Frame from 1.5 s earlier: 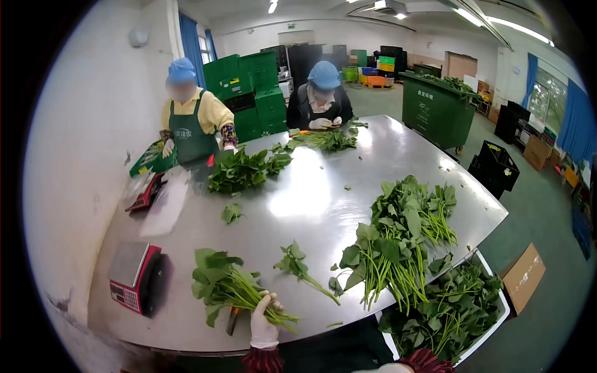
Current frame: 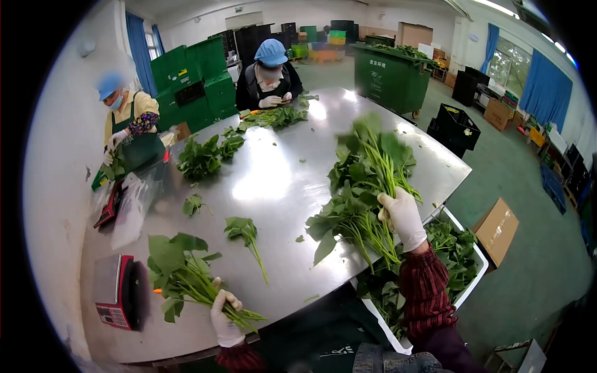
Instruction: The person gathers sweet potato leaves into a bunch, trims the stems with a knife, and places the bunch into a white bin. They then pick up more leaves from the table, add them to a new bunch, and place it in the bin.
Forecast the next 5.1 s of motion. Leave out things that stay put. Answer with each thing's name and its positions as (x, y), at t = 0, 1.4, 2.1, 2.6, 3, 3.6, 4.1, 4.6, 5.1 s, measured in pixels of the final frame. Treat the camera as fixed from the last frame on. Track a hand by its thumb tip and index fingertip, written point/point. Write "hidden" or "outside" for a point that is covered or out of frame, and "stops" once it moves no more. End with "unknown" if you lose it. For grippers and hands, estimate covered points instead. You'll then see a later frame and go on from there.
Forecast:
bunch of sweet potato leaves: (194, 282) (234, 278) (252, 264) (262, 259) (230, 267) (231, 269) (203, 283) (211, 282) (212, 283)
handful of sweet potato stems: (378, 168) (267, 222) (267, 222) (267, 222) (267, 222) (267, 222) (267, 222) (266, 234) (270, 202)
left hand: (222, 291)/(218, 279) (263, 277)/(258, 272) (295, 285)/(290, 270) (300, 284)/(295, 277) (261, 279)/(263, 271) (269, 296)/(268, 276) (229, 291)/(231, 290) (241, 290)/(243, 286) (244, 291)/(244, 285)
right hand: (378, 199)/(379, 204) (325, 256)/(321, 266) (302, 292)/(310, 285) (311, 283)/(314, 283) (401, 286)/(407, 283) (310, 310)/(317, 309) (307, 255)/(313, 255) (303, 258)/(308, 260) (314, 217)/(319, 220)

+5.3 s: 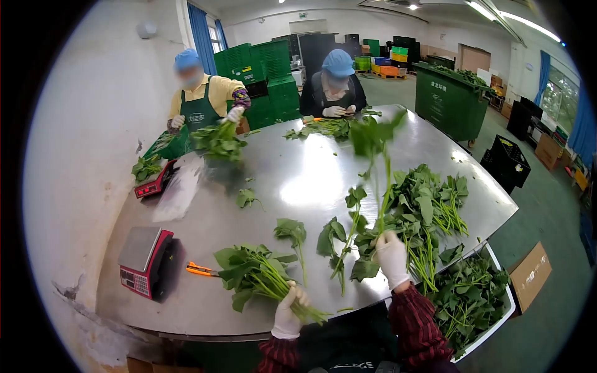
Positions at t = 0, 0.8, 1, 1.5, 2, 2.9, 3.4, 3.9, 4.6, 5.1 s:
bunch of sweet potato leaves: (261, 277) (285, 260) (289, 255) (294, 261) (311, 268) (304, 280) (237, 282) (219, 279) (272, 270) (271, 268)
handful of sweet potato stems: (381, 168) (307, 242) (318, 238) hidden hidden hidden hidden hidden hidden hidden
left hand: (292, 289)/(292, 285) (312, 281)/(316, 275) (316, 277)/(322, 271) (327, 282)/(329, 273) (343, 296)/(344, 288) (339, 306)/(341, 303) (259, 294)/(262, 284) (247, 293)/(247, 284) (293, 287)/(295, 277) (299, 289)/(299, 277)
right hand: (378, 239)/(379, 244) (332, 288)/(328, 298) (331, 291)/(329, 299) (441, 285)/(441, 292) (353, 310)/(363, 302) (400, 299)/(401, 312) (330, 266)/(343, 269) (303, 256)/(304, 258) (450, 309)/(456, 313) (389, 260)/(395, 263)

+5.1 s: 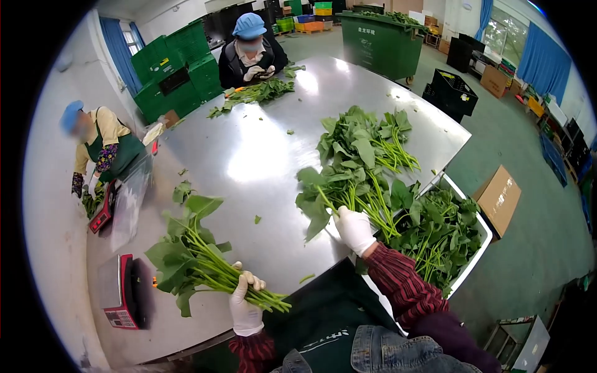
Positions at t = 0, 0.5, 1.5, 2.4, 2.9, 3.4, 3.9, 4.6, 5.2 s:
bunch of sweet potato leaves: (207, 263) (270, 249) (285, 239) (243, 248) (251, 246) (245, 245) (240, 253) (237, 253) (243, 256)
handful of sweet potato stems: (322, 194) (390, 178) (312, 205) (312, 205) (312, 205) (312, 205) (314, 201) (301, 186) hidden
left hand: (242, 277)/(239, 264) (310, 263)/(305, 256) (310, 254)/(313, 248) (284, 273)/(276, 256) (285, 271)/(284, 256) (288, 268)/(285, 260) (275, 266)/(270, 257) (277, 269)/(271, 261) (280, 269)/(274, 262)
right hand: (335, 216)/(342, 218) (370, 223)/(360, 236) (403, 252)/(405, 255) (276, 267)/(287, 258) (292, 283)/(295, 275) (353, 259)/(360, 259) (368, 234)/(373, 235) (328, 249)/(327, 256) (399, 252)/(404, 258)

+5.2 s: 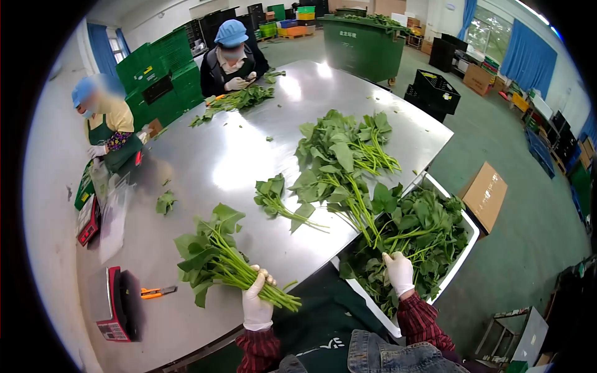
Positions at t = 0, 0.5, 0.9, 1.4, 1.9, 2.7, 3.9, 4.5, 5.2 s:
bunch of sweet potato leaves: (226, 264) (223, 265) (222, 266) (210, 269) (241, 223) (253, 245) (228, 247) (241, 252) (208, 261)
handful of sweet potato stems: (343, 191) (345, 185) (318, 158) (278, 198) stops
left hand: (263, 275)/(257, 269) (258, 277)/(252, 270) (254, 277)/(247, 270) (243, 277)/(238, 271) (280, 236)/(273, 231) (286, 270)/(287, 265) (251, 280)/(258, 270) (269, 291)/(278, 283) (235, 280)/(233, 259)
right hand: (382, 253)/(389, 259) (368, 220)/(377, 222) (336, 216)/(349, 213) (329, 217)/(338, 216) (306, 256)/(308, 257) (296, 258)/(293, 265) (379, 238)/(378, 235) (316, 223)/(327, 219) (327, 222)/(340, 220)

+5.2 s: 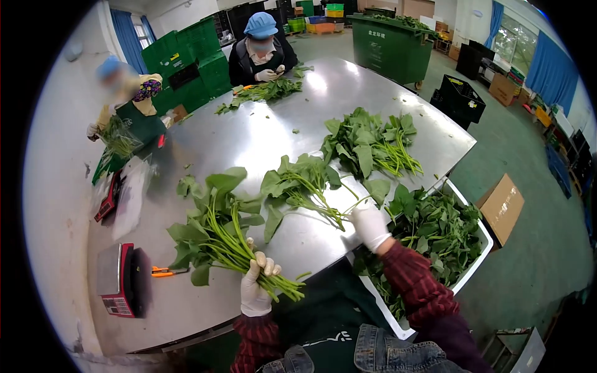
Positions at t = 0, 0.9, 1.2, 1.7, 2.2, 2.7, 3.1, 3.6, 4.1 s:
bunch of sweet potato leaves: (226, 242) (255, 212) (225, 221) (249, 230) (232, 231) (263, 231) (253, 230) (254, 231) (273, 233)
long-stemmed sweet potato sprig: hidden (311, 203) (297, 196) (311, 208) stops
left hand: (251, 263)/(251, 243) (287, 225)/(276, 217) (258, 238)/(253, 230) (282, 253)/(277, 240) (264, 249)/(259, 235) (292, 261)/(290, 250) (278, 254)/(278, 244) (273, 258)/(279, 245) (289, 261)/(295, 263)
right hand: (347, 217)/(359, 216) (327, 246)/(324, 241) (327, 223)/(336, 218) (306, 250)/(308, 259) (419, 257)/(430, 263) (296, 255)/(300, 250) (348, 261)/(344, 265) (366, 261)/(367, 271) (292, 255)/(294, 257)

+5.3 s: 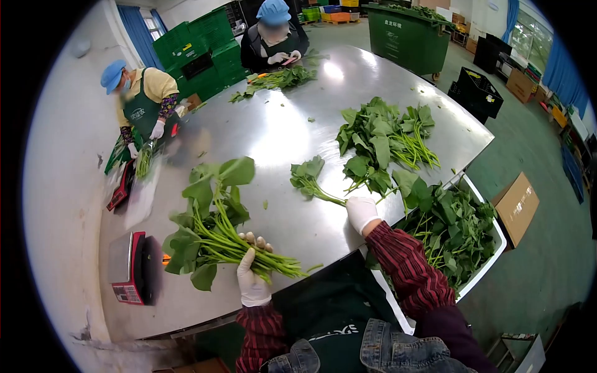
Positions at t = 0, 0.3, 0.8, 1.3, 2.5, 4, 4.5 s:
bunch of sweet potato leaves: (222, 238) (229, 242) (262, 231) (265, 230) (279, 233) (268, 229) (272, 231)
long-stemmed sweet potato sprig: (314, 186) (309, 171) (289, 209) hidden hidden hidden hidden
left hand: (252, 251)/(242, 234) (257, 247)/(248, 230) (297, 250)/(290, 236) (302, 255)/(295, 239) (308, 259)/(304, 244) (290, 257)/(287, 238) (294, 261)/(294, 241)
right hand: (348, 204)/(354, 205) (333, 224)/(334, 228) (324, 268)/(327, 272) (322, 271)/(326, 276) (313, 253)/(313, 254) (315, 281)/(323, 279) (305, 220)/(322, 216)

